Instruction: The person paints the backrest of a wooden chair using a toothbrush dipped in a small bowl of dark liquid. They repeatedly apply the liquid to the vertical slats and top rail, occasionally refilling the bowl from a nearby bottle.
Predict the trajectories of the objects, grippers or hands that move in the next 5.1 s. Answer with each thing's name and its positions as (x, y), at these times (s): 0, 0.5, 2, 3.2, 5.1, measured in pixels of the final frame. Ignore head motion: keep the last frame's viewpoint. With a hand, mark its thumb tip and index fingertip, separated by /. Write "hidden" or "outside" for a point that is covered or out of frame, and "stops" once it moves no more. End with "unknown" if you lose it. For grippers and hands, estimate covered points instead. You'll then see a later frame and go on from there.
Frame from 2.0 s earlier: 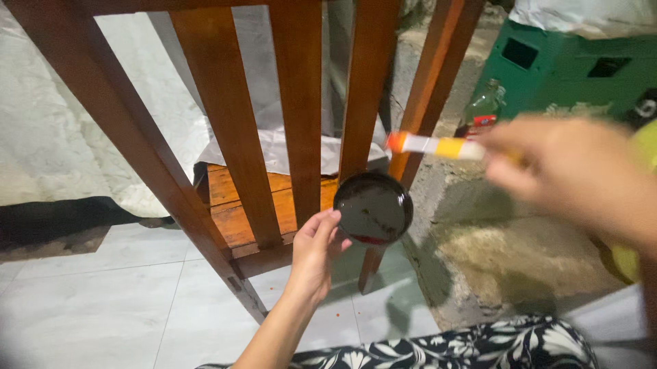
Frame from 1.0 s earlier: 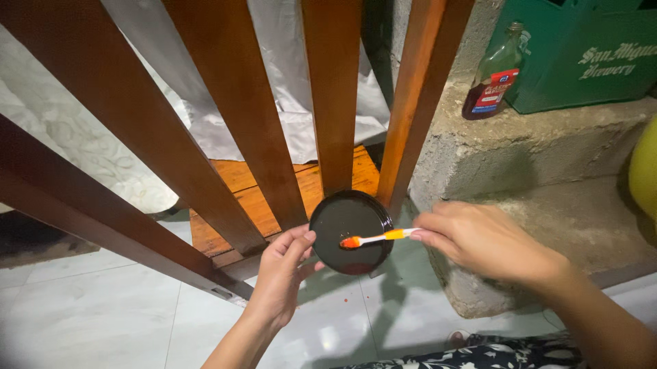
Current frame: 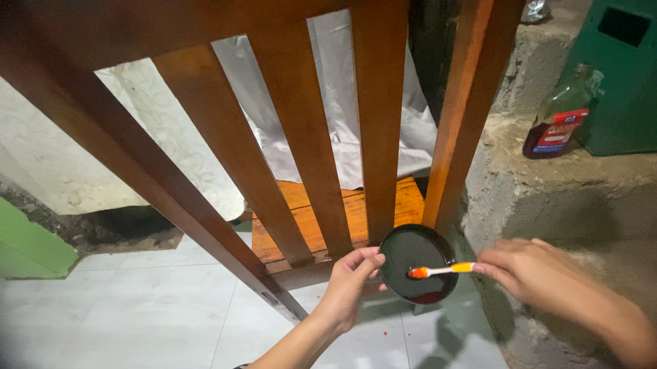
small round black dish: (418, 263) (417, 260) (417, 255) (407, 252) (404, 251)
yellow and white toothbrush: (462, 268) (466, 259) (468, 257) (601, 46) hidden
left hand: (380, 256)/(388, 254) (377, 253)/(384, 252) (374, 249)/(383, 244) (364, 247)/(376, 250) (364, 245)/(367, 252)
right hand: (480, 273)/(482, 265) (483, 266)/(485, 261) (487, 263)/(486, 262) (622, 52)/(617, 53) outside

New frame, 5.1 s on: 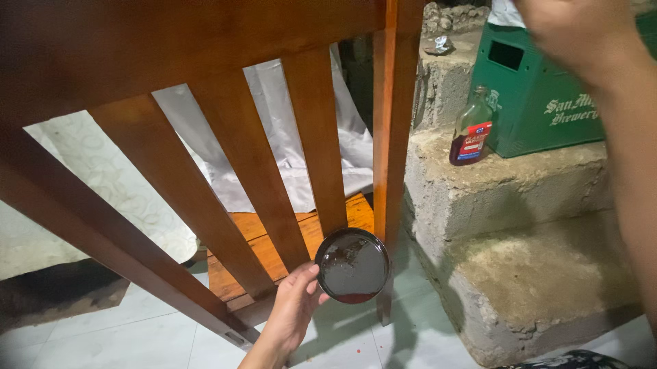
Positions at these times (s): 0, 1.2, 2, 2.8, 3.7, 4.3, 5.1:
yellow and white toothbrush: hidden hidden hidden (474, 21) (462, 36) (467, 80) (464, 87)
left hand: (314, 267)/(318, 273) (317, 265)/(329, 262) (315, 268)/(326, 263) (315, 272)/(324, 269) (314, 272)/(322, 274) (314, 270)/(316, 279) (315, 274)/(325, 273)
right hand: outside/(528, 8) (528, 22)/(527, 31) (539, 6)/(529, 6) (488, 29)/(487, 32) (478, 41)/(484, 48) (479, 81)/(472, 86) (501, 19)/(491, 37)

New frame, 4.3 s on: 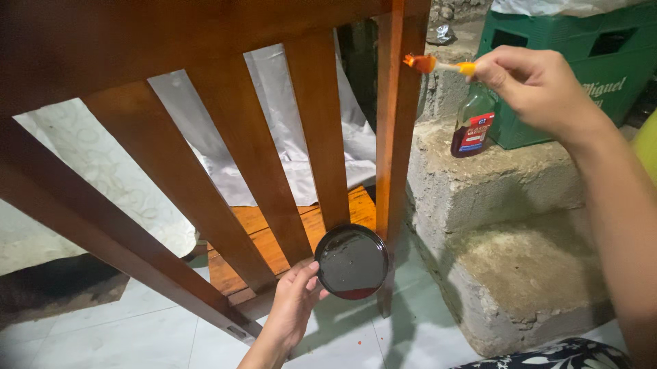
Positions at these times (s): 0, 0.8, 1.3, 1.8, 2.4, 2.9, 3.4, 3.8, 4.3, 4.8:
yellow and white toothbrush: (468, 69) (465, 76) (463, 81) (417, 244) (404, 282) (407, 253) (462, 102) (452, 105) (467, 73) (448, 131)
left hand: (313, 263)/(315, 272) (314, 267)/(324, 266) (315, 266)/(326, 265) (320, 267)/(326, 257) (319, 270)/(323, 258) (315, 264)/(323, 257) (313, 264)/(308, 279) (313, 263)/(316, 272) (314, 264)/(312, 276) (315, 263)/(319, 268)
right hand: (480, 70)/(473, 75) (503, 5)/(492, 24) (474, 88)/(475, 90) (436, 253)/(434, 251) (418, 284)/(419, 279) (427, 253)/(419, 251) (473, 111)/(467, 117) (461, 109)/(465, 113) (478, 79)/(480, 87) (461, 136)/(459, 135)

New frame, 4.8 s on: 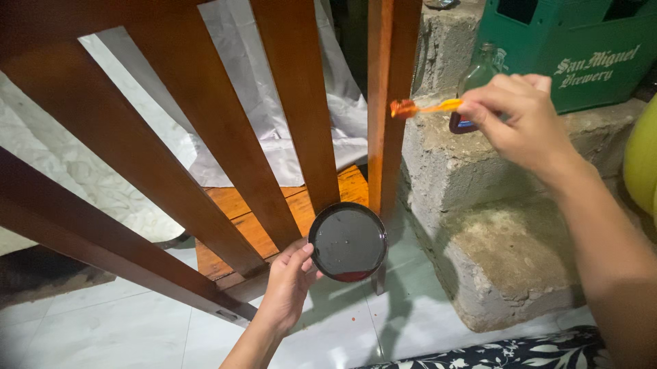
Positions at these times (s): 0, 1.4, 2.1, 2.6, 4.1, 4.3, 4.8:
yellow and white toothbrush: (452, 105) (453, 96) (455, 86) (453, 118) (454, 125) (447, 127) (449, 132)
left hand: (308, 246)/(313, 251) (309, 249)/(319, 248) (308, 249)/(308, 260) (310, 251)/(309, 261) (316, 255)/(326, 248) stops
right hand: (465, 110)/(464, 108) (463, 101)/(462, 104) (463, 93)/(466, 99) (457, 127)/(456, 129) (460, 132)/(461, 136) (455, 133)/(459, 134) (457, 138)/(460, 140)

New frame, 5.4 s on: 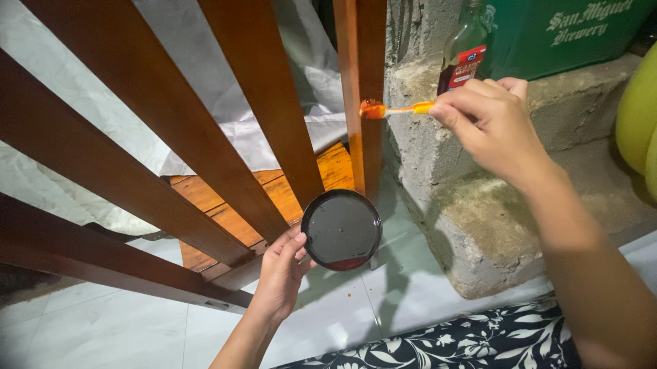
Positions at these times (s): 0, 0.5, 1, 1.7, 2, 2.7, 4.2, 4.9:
yellow and white toothbrush: (423, 108) (434, 90) (433, 112) (386, 238) (387, 237) (395, 216) (442, 92) (438, 88)
left hand: (301, 236)/(312, 229) (301, 236)/(312, 228) (302, 234)/(313, 225) (299, 236)/(303, 223) (298, 236)/(302, 223) (293, 232)/(295, 239) (296, 233)/(306, 226) (296, 233)/(306, 226)
right hand: (434, 113)/(437, 114) (443, 96)/(446, 97) (446, 115)/(443, 115) (398, 235)/(403, 232) (401, 232)/(404, 232) (410, 215)/(406, 207) (454, 104)/(453, 95) (452, 98)/(451, 93)

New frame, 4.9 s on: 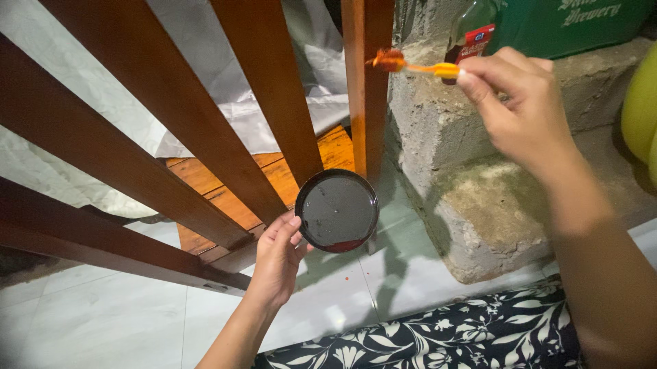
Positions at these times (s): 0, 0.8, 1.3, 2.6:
yellow and white toothbrush: (446, 70) (444, 75) (432, 98) (439, 65)
right hand: (460, 80)/(459, 75) (457, 85)/(456, 79) (451, 102)/(446, 92) (451, 77)/(445, 73)

